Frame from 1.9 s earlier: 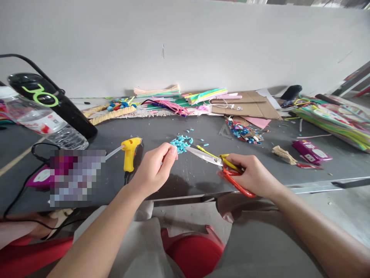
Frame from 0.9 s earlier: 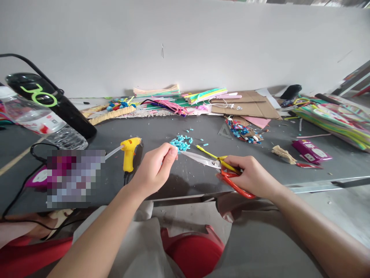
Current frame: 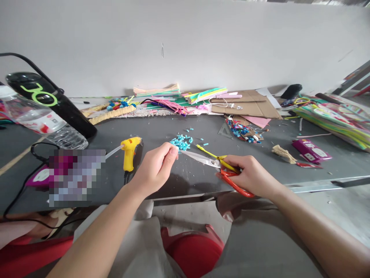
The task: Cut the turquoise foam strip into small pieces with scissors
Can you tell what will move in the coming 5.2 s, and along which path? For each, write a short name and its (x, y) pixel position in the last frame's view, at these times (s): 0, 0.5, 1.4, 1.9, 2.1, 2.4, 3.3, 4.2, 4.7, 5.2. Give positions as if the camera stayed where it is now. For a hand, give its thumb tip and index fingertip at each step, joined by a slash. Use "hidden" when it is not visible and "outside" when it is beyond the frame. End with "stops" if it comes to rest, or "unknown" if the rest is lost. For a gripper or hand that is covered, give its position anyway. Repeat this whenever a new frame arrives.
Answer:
scissors with red and yellow handles: (216, 164) (218, 160) (217, 163) (216, 163) (216, 163) (216, 163) (216, 163) (213, 174) (213, 135) (210, 132)
left hand: (175, 151)/(173, 161) (175, 151)/(172, 162) (175, 149)/(171, 163) (175, 149)/(170, 163) (175, 150)/(171, 163) (175, 150)/(173, 162) (175, 150)/(173, 161) (154, 154)/(152, 165) (167, 149)/(165, 155) (177, 146)/(179, 144)
right hand: (224, 174)/(236, 173) (219, 173)/(234, 172) (221, 174)/(234, 173) (223, 174)/(231, 174) (224, 175)/(231, 174) (223, 175)/(234, 174) (221, 174)/(235, 174) (222, 180)/(223, 177) (208, 142)/(215, 143) (205, 137)/(212, 140)

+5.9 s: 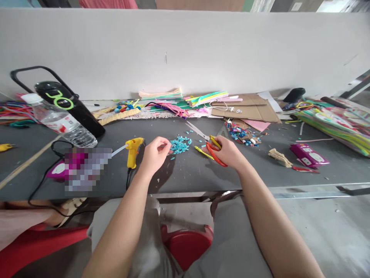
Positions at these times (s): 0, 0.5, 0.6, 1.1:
scissors with red and yellow handles: (208, 140) (202, 147) (198, 149) (207, 139)
left hand: (171, 145)/(170, 146) (165, 146)/(165, 147) (164, 146)/(165, 149) (165, 144)/(167, 156)
right hand: (204, 151)/(214, 148) (196, 157)/(207, 158) (194, 160)/(206, 158) (203, 143)/(201, 153)

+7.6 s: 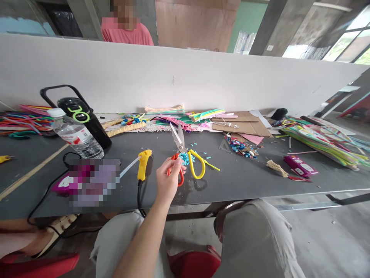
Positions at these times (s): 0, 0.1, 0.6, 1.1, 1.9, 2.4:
scissors with red and yellow handles: (183, 153) (182, 153) (186, 150) (181, 152) (191, 144) (180, 147)
left hand: (181, 160)/(184, 168) (180, 160)/(183, 169) (178, 155)/(181, 163) (176, 156)/(179, 161) (189, 160)/(191, 165) (186, 159)/(187, 166)

